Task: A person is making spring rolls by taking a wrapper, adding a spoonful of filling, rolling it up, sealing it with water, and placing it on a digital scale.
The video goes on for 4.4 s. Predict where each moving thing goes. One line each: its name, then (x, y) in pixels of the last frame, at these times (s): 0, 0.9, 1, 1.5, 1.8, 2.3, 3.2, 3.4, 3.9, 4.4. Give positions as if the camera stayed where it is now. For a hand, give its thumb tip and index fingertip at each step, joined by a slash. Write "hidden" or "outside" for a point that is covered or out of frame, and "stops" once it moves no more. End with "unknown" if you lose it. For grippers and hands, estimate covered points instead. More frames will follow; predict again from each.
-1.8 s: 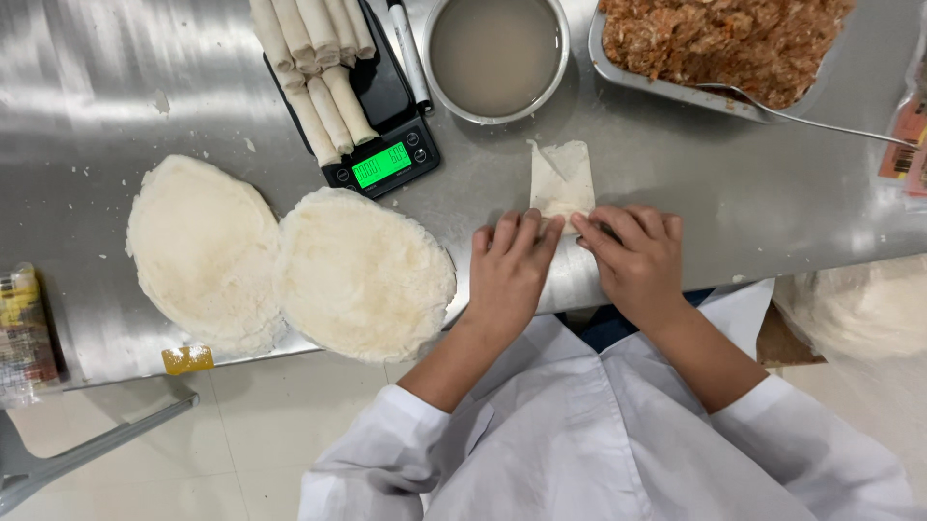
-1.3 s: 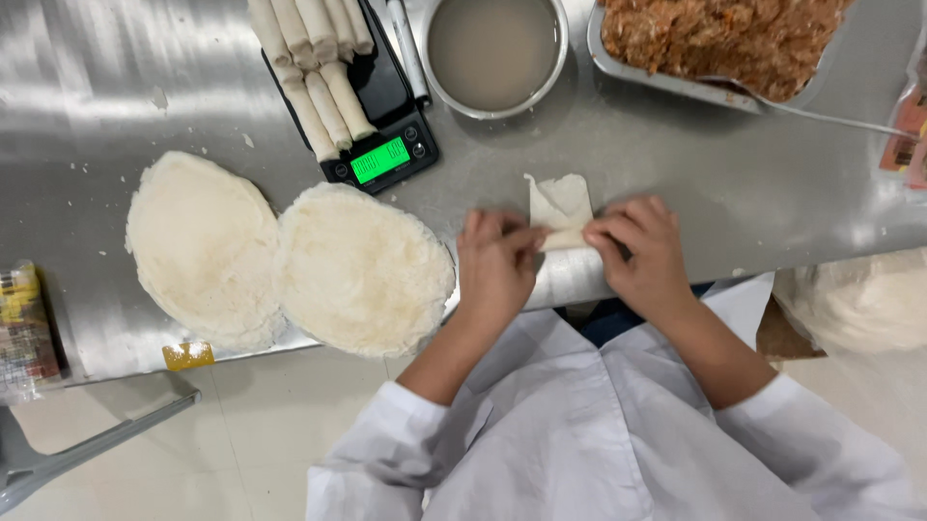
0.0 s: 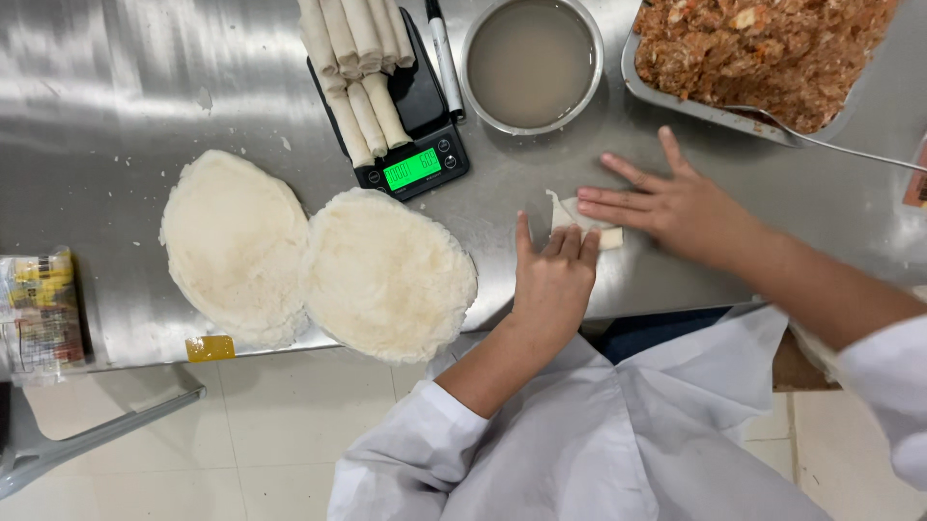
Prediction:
spring roll: (587, 232) (587, 230) (589, 230) (569, 222) (590, 228) (594, 225) (591, 222) (591, 215) (597, 203) (590, 253)
left hand: (580, 256)/(591, 231) (585, 247)/(595, 231) (584, 249)/(597, 231) (580, 250)/(590, 235) (577, 250)/(591, 231) (585, 246)/(598, 231) (574, 231)/(585, 220) (573, 216)/(581, 206) (580, 210)/(589, 190) (578, 277)/(571, 245)
right hand: (650, 207)/(581, 207) (637, 229)/(592, 210) (636, 202)/(601, 183) (560, 196)/(580, 207) (624, 144)/(602, 146) (618, 231)/(608, 235) (604, 229)/(599, 216) (613, 214)/(603, 201) (612, 210)/(609, 189) (606, 250)/(608, 211)

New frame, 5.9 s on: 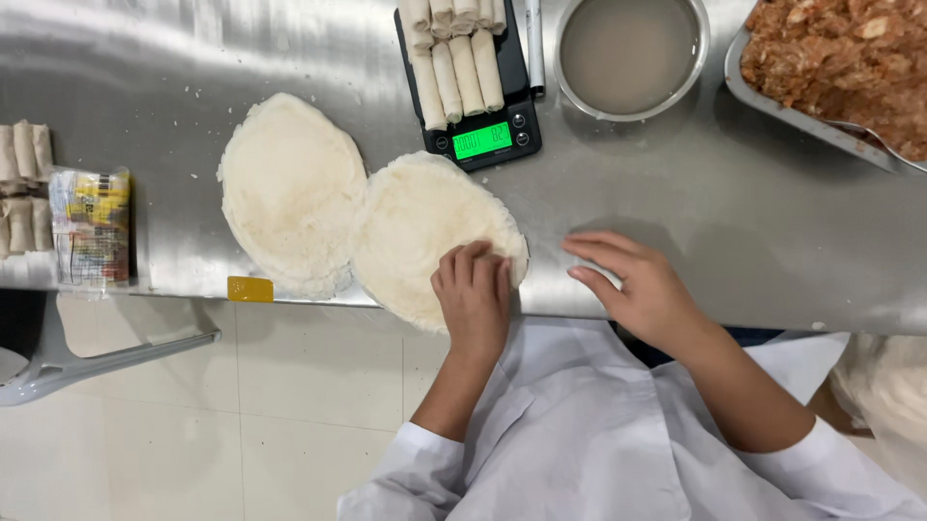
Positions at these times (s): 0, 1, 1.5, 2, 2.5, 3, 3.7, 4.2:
thick stack of round wrappers: (437, 239) (672, 237) (674, 237) (669, 240) (659, 244) (659, 275) (729, 268) (485, 254)
thin stack of round wrappers: hidden hidden hidden hidden hidden hidden (339, 269) (512, 292)
left hand: (509, 261)/(499, 264) (610, 306)/(614, 305) (640, 310)/(609, 265) (597, 311)/(585, 259) (599, 304)/(588, 272) (603, 285)/(588, 274) (276, 275)/(292, 259) (459, 255)/(475, 259)
right hand: (575, 271)/(560, 247) (626, 317)/(633, 297) (638, 302)/(631, 301) (631, 302)/(627, 297) (658, 285)/(649, 289) (656, 273)/(656, 254) (817, 244)/(798, 241) (597, 307)/(583, 254)

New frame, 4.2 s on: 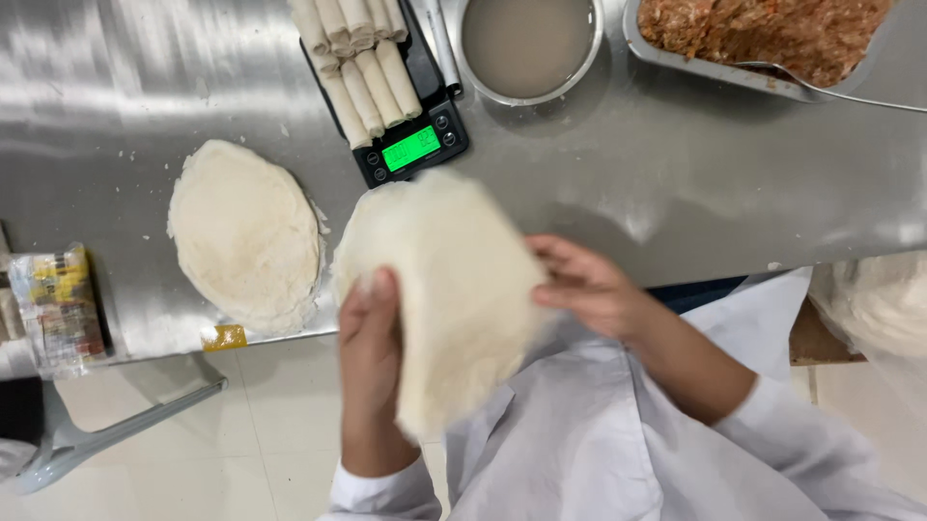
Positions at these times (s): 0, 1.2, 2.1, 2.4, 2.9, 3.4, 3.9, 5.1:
thin stack of round wrappers: (449, 297) (581, 203) (576, 201) (577, 205) (581, 223) (600, 244) (605, 242) (418, 256)
left hand: (382, 273)/(402, 273) (548, 270)/(544, 268) (564, 286)/(543, 272) (545, 279)/(546, 272) (530, 264)/(535, 246) (527, 269)/(547, 233) (543, 245)/(558, 252) (376, 251)/(326, 249)
right hand: (539, 292)/(518, 243) (558, 279)/(554, 260) (569, 260)/(565, 262) (573, 256)/(581, 243) (578, 266)/(558, 263) (611, 223)/(611, 228) (559, 253)/(570, 232) (684, 218)/(678, 222)

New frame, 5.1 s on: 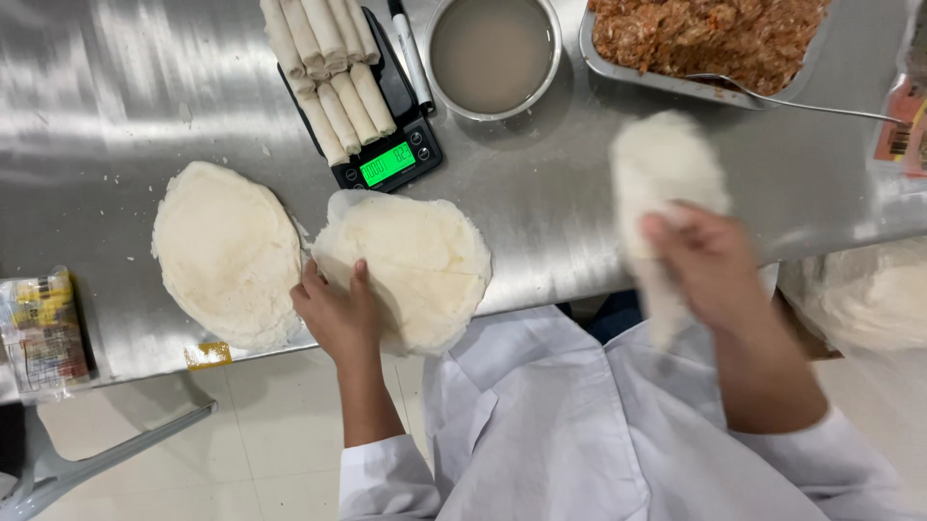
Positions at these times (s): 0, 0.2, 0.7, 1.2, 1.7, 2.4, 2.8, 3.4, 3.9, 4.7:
thin stack of round wrappers: (401, 268) (402, 264) (319, 287) stops
single thin wrapper: (666, 210) (593, 218) (598, 215) (581, 215) (577, 218) (588, 217) (589, 217) (589, 219) (595, 220) (578, 235)
left hand: (360, 264)/(312, 264) (348, 273)/(335, 287) (429, 262)/(429, 258) (535, 267)/(523, 249) (510, 262)/(516, 259) (545, 271)/(544, 269) (544, 270)/(545, 267) (524, 268)/(526, 250) (539, 278)/(526, 253) (538, 271)/(523, 237)
right hand: (650, 223)/(645, 227) (559, 253)/(551, 221) (574, 252)/(561, 250) (558, 271)/(538, 259) (574, 251)/(556, 240) (550, 266)/(541, 263) (552, 267)/(548, 264) (576, 255)/(565, 263) (563, 252)/(550, 247) (568, 261)/(545, 253)

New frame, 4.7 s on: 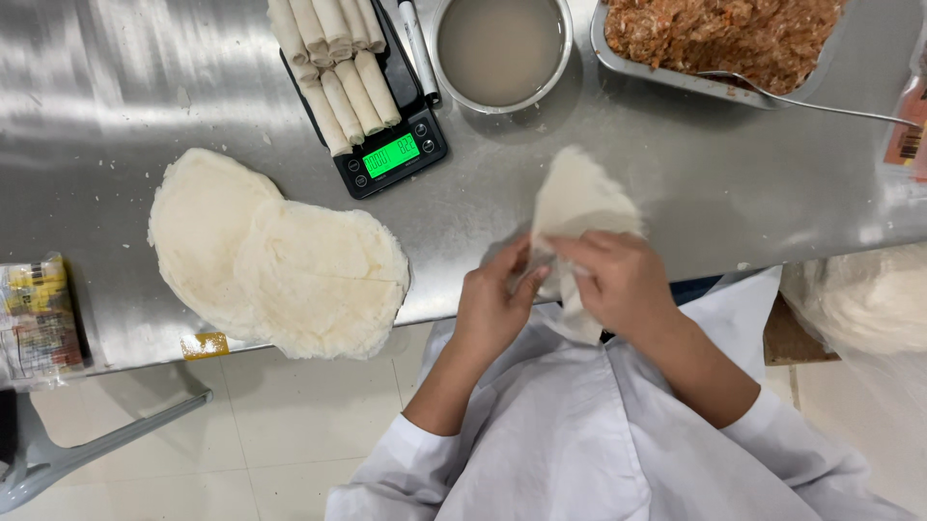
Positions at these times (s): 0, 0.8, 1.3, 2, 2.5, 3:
single thin wrapper: (587, 232) (570, 246) (563, 241) (604, 224) (690, 211) (603, 264)
single torn wrapper: hidden hidden hidden (564, 279) (342, 267) (340, 274)
left hand: (544, 267)/(530, 232) (523, 241)/(524, 250) (541, 266)/(527, 304) (518, 238)/(518, 241) (325, 250)/(258, 239) (554, 226)/(568, 217)
right hand: (576, 257)/(552, 249) (583, 228)/(570, 225) (561, 241)/(538, 248) (627, 225)/(600, 199) (702, 167)/(702, 176) (614, 226)/(663, 269)

